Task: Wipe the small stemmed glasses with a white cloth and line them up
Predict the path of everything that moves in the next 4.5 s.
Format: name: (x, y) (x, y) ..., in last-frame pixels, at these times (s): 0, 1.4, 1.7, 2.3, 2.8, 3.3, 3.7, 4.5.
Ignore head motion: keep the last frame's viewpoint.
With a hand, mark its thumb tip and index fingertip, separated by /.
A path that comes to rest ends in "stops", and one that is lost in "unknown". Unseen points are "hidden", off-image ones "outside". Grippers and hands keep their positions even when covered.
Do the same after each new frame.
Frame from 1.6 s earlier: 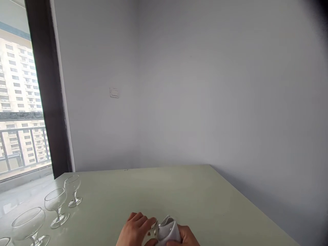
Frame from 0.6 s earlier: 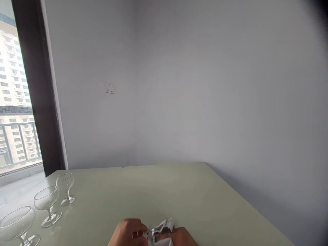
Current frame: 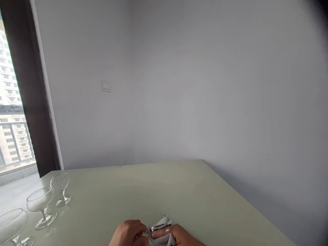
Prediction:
white cloth: (161, 232) (136, 211) (121, 229) outside (140, 229) (121, 238) (134, 223) (125, 242)
small stemmed glass: (152, 234) (146, 205) (141, 202) (135, 208) (129, 209) (121, 205) stops
right hand: outside/(154, 234) (158, 190)/(147, 196) (152, 197)/(144, 223) (144, 209)/(140, 223) (147, 204)/(150, 217) (127, 242)/(125, 240) (141, 215)/(138, 208) (144, 213)/(144, 209)

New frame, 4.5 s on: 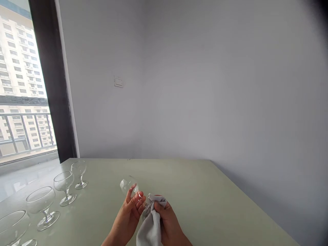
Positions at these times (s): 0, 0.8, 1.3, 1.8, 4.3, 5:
white cloth: (151, 222) (140, 229) (150, 218) (150, 218) (161, 231) (148, 212)
small stemmed glass: (133, 191) (130, 194) (143, 195) (183, 170) stops
small stemmed glass: (15, 230) (15, 230) (15, 230) (15, 230) (111, 207) (139, 204)
left hand: (139, 194)/(135, 184) (137, 195)/(127, 184) (146, 201)/(140, 188) unknown
right hand: (155, 203)/(154, 200) (143, 222)/(145, 208) (146, 203)/(144, 206) (177, 177)/(178, 179) (168, 195)/(171, 202) (151, 219)/(147, 206)

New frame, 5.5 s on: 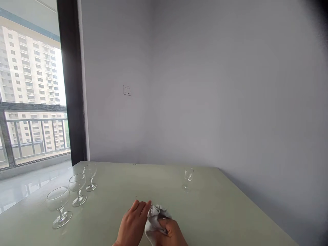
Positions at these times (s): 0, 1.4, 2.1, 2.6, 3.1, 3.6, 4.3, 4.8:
white cloth: (155, 221) (161, 228) (161, 226) (176, 196) (161, 206) (168, 208) (161, 217) (162, 222)
small stemmed glass: (150, 215) (160, 213) (160, 212) (160, 208) (163, 209) (165, 209) (160, 206) (155, 210)
left hand: (144, 212)/(152, 203) (153, 215)/(159, 208) (153, 216)/(155, 214) (156, 215)/(159, 222) (163, 220)/(162, 235) (161, 217)/(164, 232) (157, 212)/(152, 198) (158, 217)/(160, 203)
right hand: (152, 234)/(152, 230) (167, 209)/(165, 214) (166, 213)/(164, 214) (183, 200)/(178, 192) (161, 224)/(155, 210) (178, 198)/(170, 215) (160, 214)/(158, 220) (158, 218)/(156, 218)

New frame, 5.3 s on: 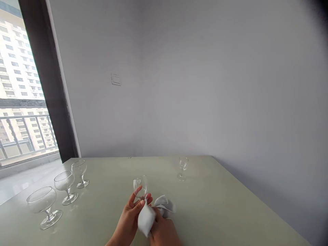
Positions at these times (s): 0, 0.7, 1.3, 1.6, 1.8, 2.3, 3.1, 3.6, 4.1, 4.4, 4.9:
white cloth: (154, 215) (143, 217) (148, 214) (145, 221) (143, 225) (137, 240) (137, 240) (137, 240) (137, 240) (137, 240) outside
small stemmed glass: (141, 190) (135, 190) (132, 193) (130, 196) (131, 201) (129, 193) (201, 173) (196, 167) stops
left hand: (144, 199)/(141, 187) (142, 196)/(137, 187) (142, 199)/(139, 196) (145, 199)/(141, 196) (146, 201)/(144, 201) (142, 198)/(136, 194) unknown
right hand: (147, 234)/(139, 221) (140, 231)/(140, 218) (152, 211)/(146, 207) unknown

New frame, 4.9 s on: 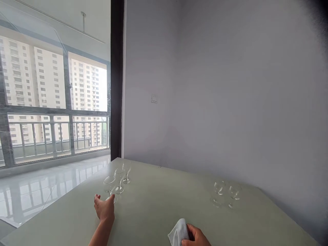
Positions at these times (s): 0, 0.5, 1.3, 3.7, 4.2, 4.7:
white cloth: (178, 234) (196, 224) (197, 223) (235, 216) (218, 207) (202, 213)
small stemmed glass: (109, 187) (134, 192) (178, 216) (185, 217) (190, 216) (195, 214)
left hand: (113, 192)/(98, 192) (133, 196)/(131, 192) (172, 219)/(175, 215) (177, 215)/(186, 230) unknown
right hand: (184, 244)/(181, 238) (201, 219)/(198, 221) (182, 238)/(182, 216) (233, 241)/(220, 220) (201, 232)/(193, 211) (208, 211)/(196, 226)

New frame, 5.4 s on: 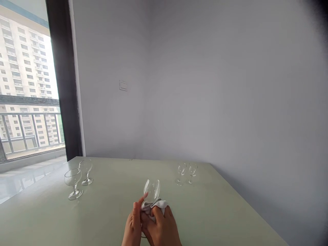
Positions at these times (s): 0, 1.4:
left hand: (139, 202)/(148, 199) (153, 194)/(154, 201)
right hand: (142, 223)/(139, 215) (149, 220)/(146, 218)

